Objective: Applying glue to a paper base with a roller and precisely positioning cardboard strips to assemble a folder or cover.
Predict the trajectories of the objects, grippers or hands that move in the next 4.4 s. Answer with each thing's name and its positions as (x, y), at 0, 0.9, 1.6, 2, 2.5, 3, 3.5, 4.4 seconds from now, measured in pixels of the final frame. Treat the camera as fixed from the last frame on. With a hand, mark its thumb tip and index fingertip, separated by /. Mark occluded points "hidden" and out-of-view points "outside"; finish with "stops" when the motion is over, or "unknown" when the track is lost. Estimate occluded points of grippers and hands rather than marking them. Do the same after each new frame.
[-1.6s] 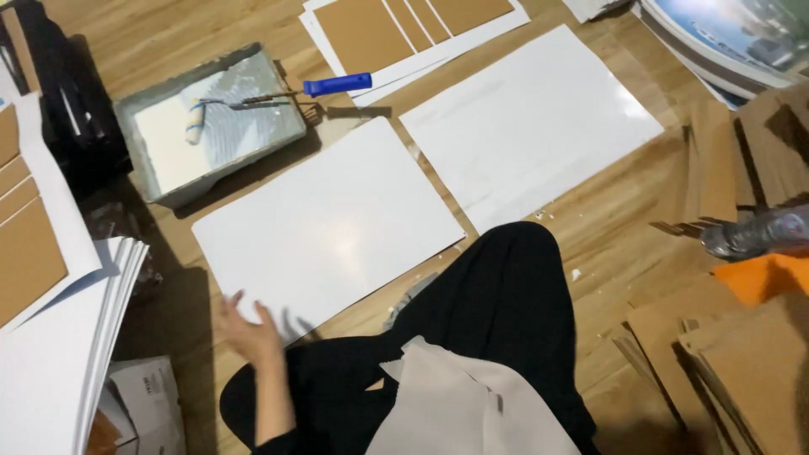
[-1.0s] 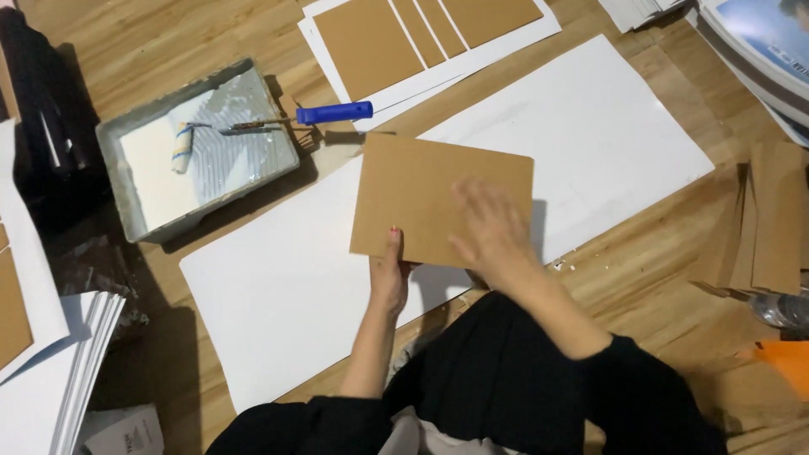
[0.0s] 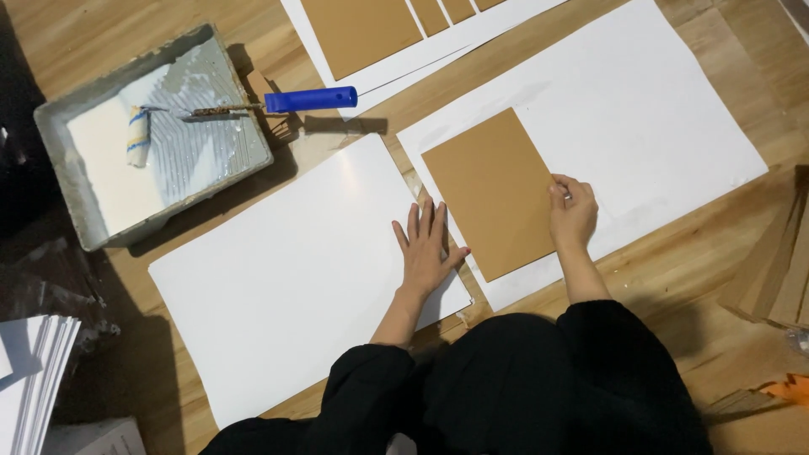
narrow brown cardboard strip: outside outside outside outside outside outside (708, 175) (620, 162)
right hand: (553, 191)/(555, 180) (724, 334)/(726, 323) outside outside outside (801, 280)/outside (720, 239)/(728, 226) (583, 229)/(588, 221)

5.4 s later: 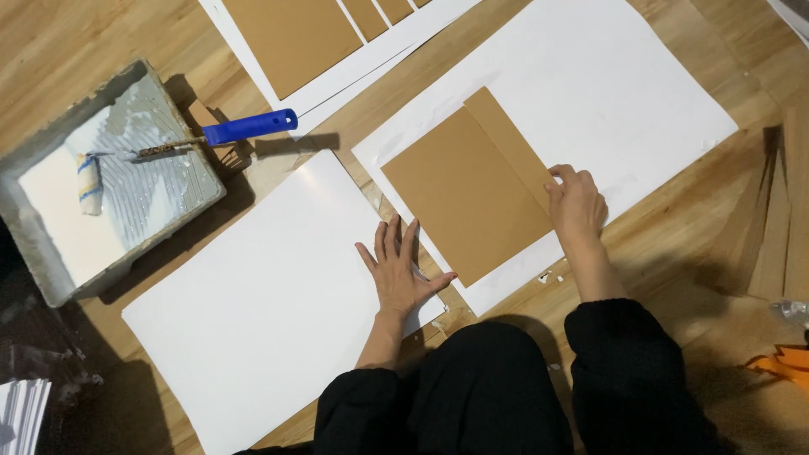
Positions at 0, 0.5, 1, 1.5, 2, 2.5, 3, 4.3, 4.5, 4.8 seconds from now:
narrow brown cardboard strip: (798, 202) (798, 202) (798, 202) outside (683, 118) (540, 145) (537, 146) (554, 132) stops
glue roller with blue handle: (173, 147) (173, 147) (173, 147) (173, 147) (173, 147) (173, 147) (173, 147) (195, 187) (230, 204) (206, 203)
left hand: (459, 274)/(417, 219) (459, 273)/(417, 218) (458, 275)/(416, 220) (461, 278)/(411, 218) (458, 279)/(409, 220) (460, 279)/(414, 221) (461, 282)/(414, 222) (402, 346)/(371, 302) (399, 348)/(369, 307) (393, 351)/(369, 310)
right hand: (552, 187)/(553, 175) (560, 187)/(560, 174) (552, 195)/(553, 179) (799, 226)/outside (714, 167)/(723, 156) (565, 161)/(567, 152) (569, 160)/(574, 161) (302, 193)/(244, 181) (339, 238)/(291, 209) (296, 251)/(260, 212)

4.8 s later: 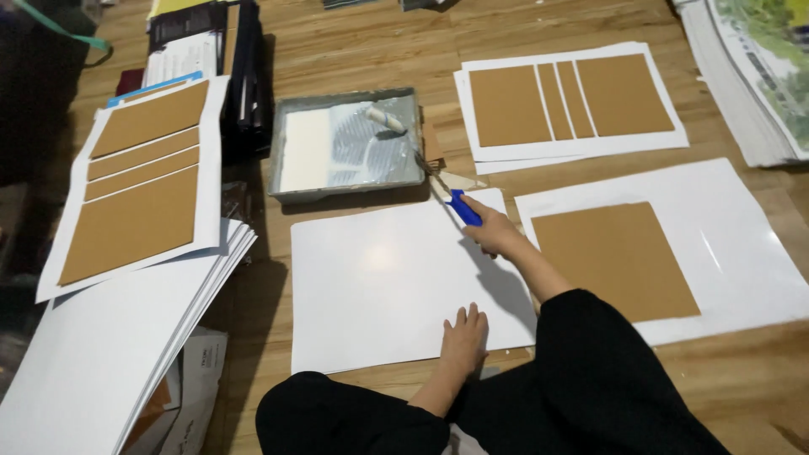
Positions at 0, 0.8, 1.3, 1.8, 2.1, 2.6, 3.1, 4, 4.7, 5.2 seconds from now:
glue roller with blue handle: (434, 176) (677, 376) (665, 353) (629, 284) (678, 395) (706, 439) (714, 335) (779, 388) (790, 401) (755, 280)
left hand: (484, 354)/(480, 312) (556, 355)/(566, 341) (555, 355)/(560, 340) (549, 361)/(554, 350) (549, 364)/(552, 350) (552, 366)/(551, 353) (564, 361)/(560, 350) (566, 365)/(563, 353) stops
right hand: (477, 233)/(467, 197) outside outside/(725, 434) (676, 381)/(663, 341) outside outside (777, 452)/(759, 393) outside outside outside/(793, 324)

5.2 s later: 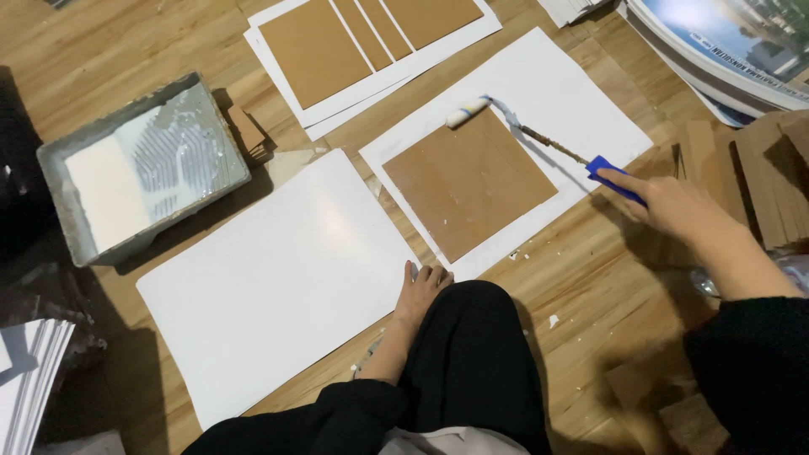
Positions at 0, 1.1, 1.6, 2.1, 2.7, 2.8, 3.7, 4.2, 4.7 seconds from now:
glue roller with blue handle: (552, 144) (638, 246) (590, 223) (553, 207) (493, 211) (479, 197) (245, 147) (214, 118) (197, 137)
left hand: (450, 291)/(447, 274) (451, 294)/(446, 282) (450, 290)/(449, 276) (452, 291)/(449, 277) (446, 289)/(447, 272) (447, 290)/(446, 273) (407, 345)/(408, 314) (392, 344)/(390, 315) (405, 373)/(393, 327)
right hand: (617, 201)/(600, 169) (754, 341)/(717, 298) (693, 297)/(666, 251) (636, 284)/(613, 238) (572, 278)/(547, 241) (558, 264)/(530, 228) (348, 167)/(332, 145) (308, 103)/(288, 92) (400, 188)/(394, 184)

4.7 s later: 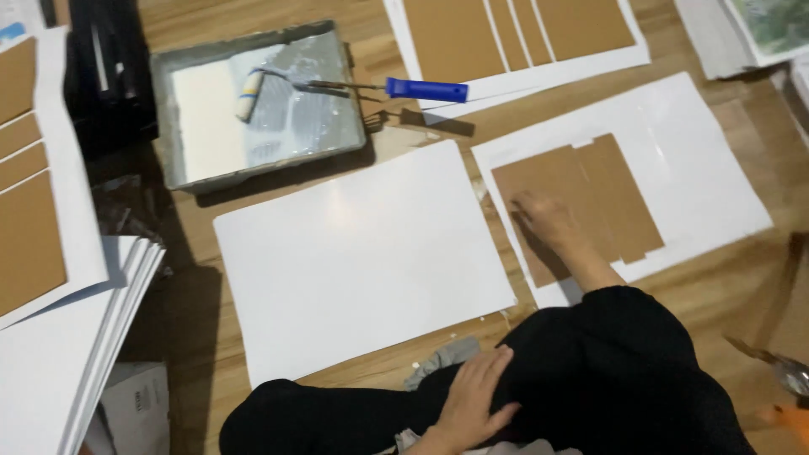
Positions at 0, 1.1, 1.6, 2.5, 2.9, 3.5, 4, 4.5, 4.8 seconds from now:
large brown cardboard panel: (552, 215) (558, 212) (585, 173) (295, 272) (298, 284) (301, 285) (349, 254) (459, 208) (439, 211)
white paper sheet: (363, 262) (363, 262) (363, 262) (363, 262) (363, 262) (363, 262) (363, 262) (389, 258) (383, 259)
left hand: (519, 404)/(511, 352) (412, 386)/(409, 355) (393, 387)/(389, 358) (231, 319)/(245, 315) (258, 325)/(258, 321) (257, 325)/(257, 324) (240, 309)/(238, 301) (230, 236)/(241, 208) (230, 225)/(231, 210)
right hand: (520, 204)/(514, 198) (528, 233)/(527, 231) (574, 183)/(576, 177) (350, 270)/(348, 271) (345, 288)/(346, 288) (351, 287)/(352, 289) (390, 268)/(389, 269) (490, 258)/(490, 259) (474, 255)/(473, 259)

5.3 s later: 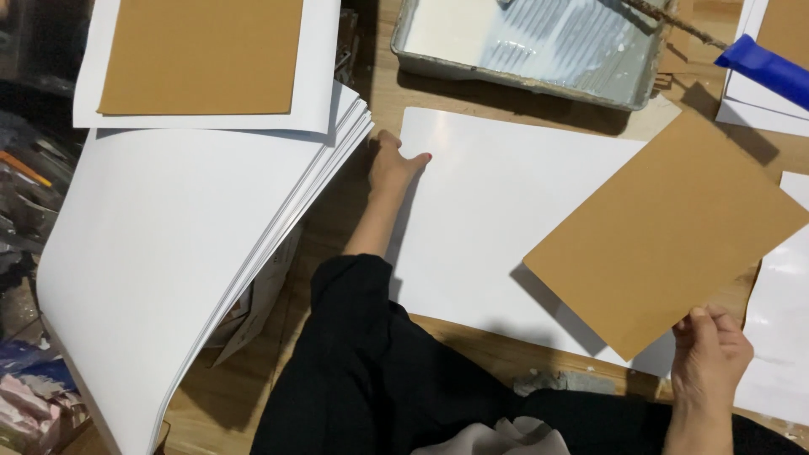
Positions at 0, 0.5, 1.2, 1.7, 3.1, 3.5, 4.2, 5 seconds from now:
large brown cardboard panel: (664, 234) (654, 232) (658, 236) (656, 237) (595, 215) (496, 224) (460, 223) (458, 221)
left hand: (424, 152)/(398, 144) (424, 161)/(391, 154) (406, 160)/(393, 165) (380, 185)/(373, 177) (469, 368)/(465, 360) (384, 318)/(389, 310) (397, 247)/(392, 244) (395, 245)/(391, 244)
right hand: (691, 307)/(693, 314) (685, 306)/(683, 306) (688, 306)/(687, 305) (688, 310)/(688, 312) (647, 270)/(642, 274) (547, 259)/(544, 259) (508, 250)/(504, 253) (505, 248)/(503, 251)

